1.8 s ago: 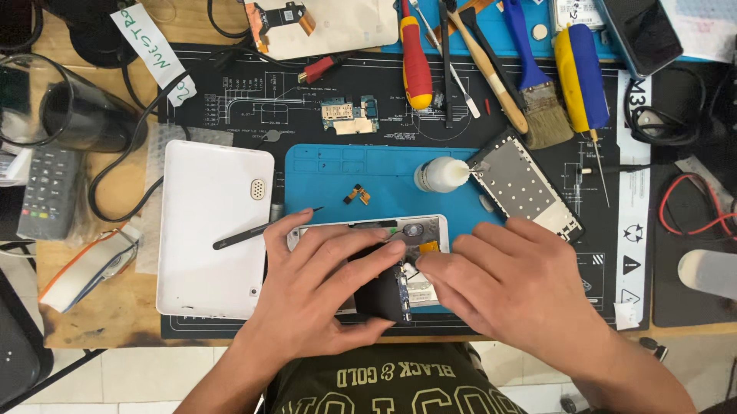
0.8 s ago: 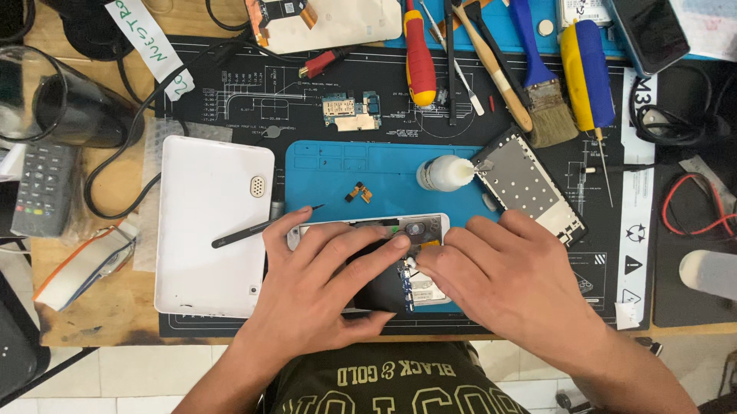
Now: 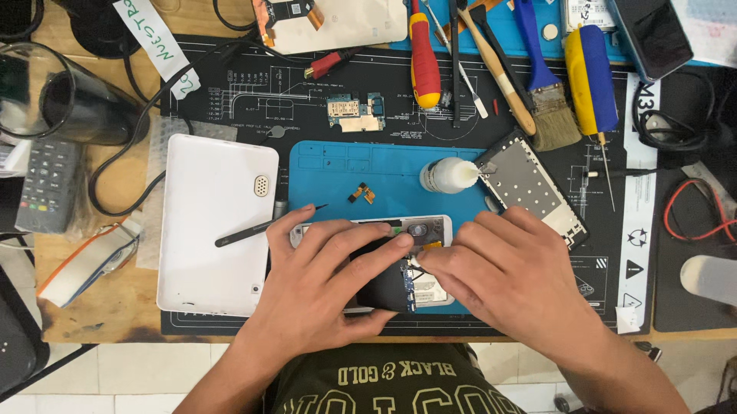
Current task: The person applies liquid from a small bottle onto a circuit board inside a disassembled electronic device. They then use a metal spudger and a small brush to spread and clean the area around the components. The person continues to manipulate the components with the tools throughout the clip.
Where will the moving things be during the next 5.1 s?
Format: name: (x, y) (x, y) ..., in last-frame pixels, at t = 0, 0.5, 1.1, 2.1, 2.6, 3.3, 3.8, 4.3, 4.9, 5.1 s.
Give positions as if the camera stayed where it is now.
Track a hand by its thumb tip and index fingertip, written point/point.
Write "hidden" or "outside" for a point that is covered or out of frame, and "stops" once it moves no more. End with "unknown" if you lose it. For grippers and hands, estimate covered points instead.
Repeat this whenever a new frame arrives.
blue circuit board with black cover: (387, 291) (388, 292) (391, 300) (390, 302) (392, 300) (389, 291) (387, 293) (388, 294) (378, 269) (379, 268)
blue cotton swab: hidden (433, 264) (467, 274) (447, 288) (451, 289) (442, 282) (436, 277) (437, 279) (465, 252) (445, 242)
left hand: (394, 299)/(407, 241) (401, 313)/(405, 243) (401, 338)/(406, 254) (404, 341)/(405, 254) (404, 334)/(409, 254) (402, 338)/(400, 247) (400, 340)/(398, 251) (399, 339)/(398, 248) (394, 309)/(376, 222) (388, 309)/(380, 222)
right hand: (425, 252)/(437, 260) (455, 268)/(440, 264) (473, 288)/(470, 281) (456, 291)/(454, 290) (441, 300)/(456, 283) (448, 283)/(448, 276) (437, 277)/(444, 272) (438, 281)/(436, 275) (459, 254)/(471, 251) (453, 258)/(455, 236)

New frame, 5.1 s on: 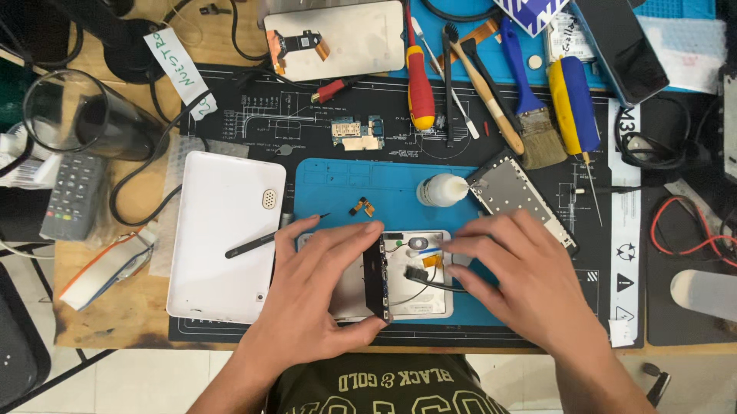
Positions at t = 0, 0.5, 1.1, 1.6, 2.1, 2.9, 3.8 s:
blue circuit board with black cover: (377, 276) (377, 288) (378, 297) (378, 298) (378, 298) (378, 296) (379, 292)
dark gray toothbrush: (465, 290) (476, 289) (454, 286) (451, 283) (451, 287) (452, 307) (450, 322)
left hand: (385, 316)/(377, 232) (392, 327)/(383, 246) (391, 345)/(389, 255) (393, 347)/(390, 254) (392, 348)/(390, 255) (393, 349)/(383, 255) (391, 339)/(382, 252)
right hand: (447, 268)/(448, 247) (460, 299)/(468, 286) (458, 295)/(447, 275) (454, 294)/(444, 274) (452, 297)/(440, 277) (451, 311)/(437, 293) (450, 320)/(435, 307)

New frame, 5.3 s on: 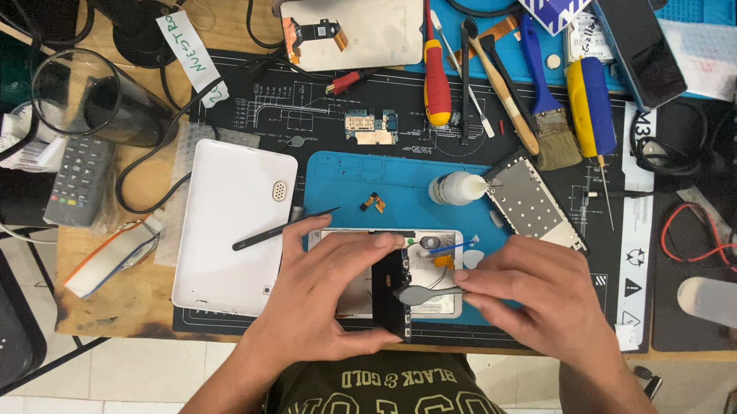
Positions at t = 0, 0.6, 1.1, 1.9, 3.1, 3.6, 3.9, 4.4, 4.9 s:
dark gray toothbrush: (465, 290) (464, 281) (458, 285) (461, 285) (474, 273) (474, 279) (476, 274) (465, 275) (468, 274)
left hand: (404, 334)/(393, 243) (408, 341)/(388, 239) (406, 344)/(385, 238) (405, 347)/(383, 235) stops
right hand: (465, 296)/(457, 279) (465, 288)/(454, 271) (442, 294)/(444, 276) (445, 291)/(444, 274) (477, 275)/(465, 262) (474, 285)/(465, 273) (477, 276)/(468, 264) (459, 281)/(454, 264) (461, 279)/(457, 264)

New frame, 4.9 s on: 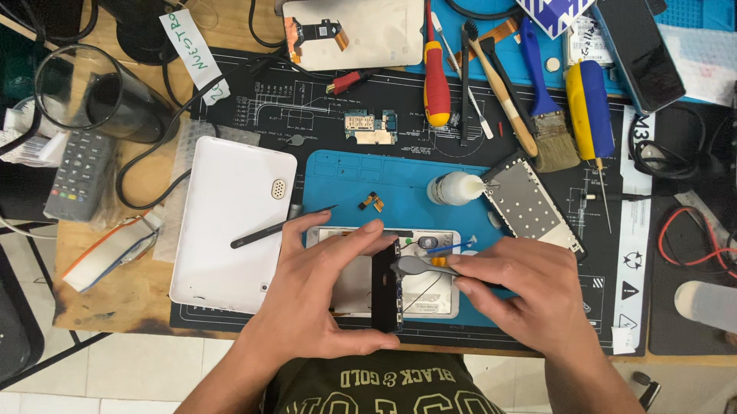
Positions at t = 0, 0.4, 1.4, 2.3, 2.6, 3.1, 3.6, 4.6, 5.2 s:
blue circuit board with black cover: (387, 287) (387, 288) (387, 289) (387, 291) (395, 284) (404, 268) (413, 283) (406, 280) (404, 280)
dark gray toothbrush: (464, 274) (464, 276) (463, 284) (467, 290) (464, 271) (462, 259) (477, 274) (454, 265) (469, 263)
left hand: (402, 346)/(375, 229) (402, 347)/(376, 229) (400, 350)/(378, 232) (402, 343)/(381, 237) (413, 333)/(390, 233) (404, 312)/(379, 223) (410, 330)/(393, 236) (401, 320)/(389, 235) (399, 318)/(385, 234)
right hand: (457, 278)/(453, 263) (456, 282)/(452, 269) (453, 290)/(453, 276) (455, 297)/(455, 282) (434, 315)/(439, 290) (431, 282)/(444, 290) (478, 287)/(472, 270) (455, 279)/(464, 271) (478, 275)/(489, 269)

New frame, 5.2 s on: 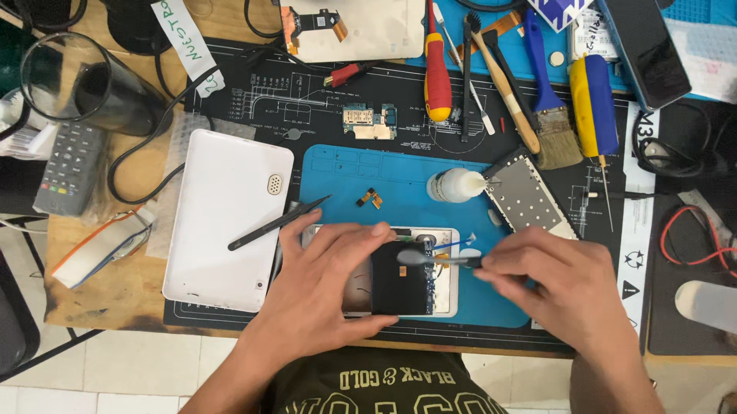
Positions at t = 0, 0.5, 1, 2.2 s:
dark gray toothbrush: (470, 261) (481, 305) (491, 270) (515, 248)
right hand: (479, 273)/(490, 267) (490, 314)/(502, 312) (497, 289)/(512, 278) (515, 253)/(534, 257)

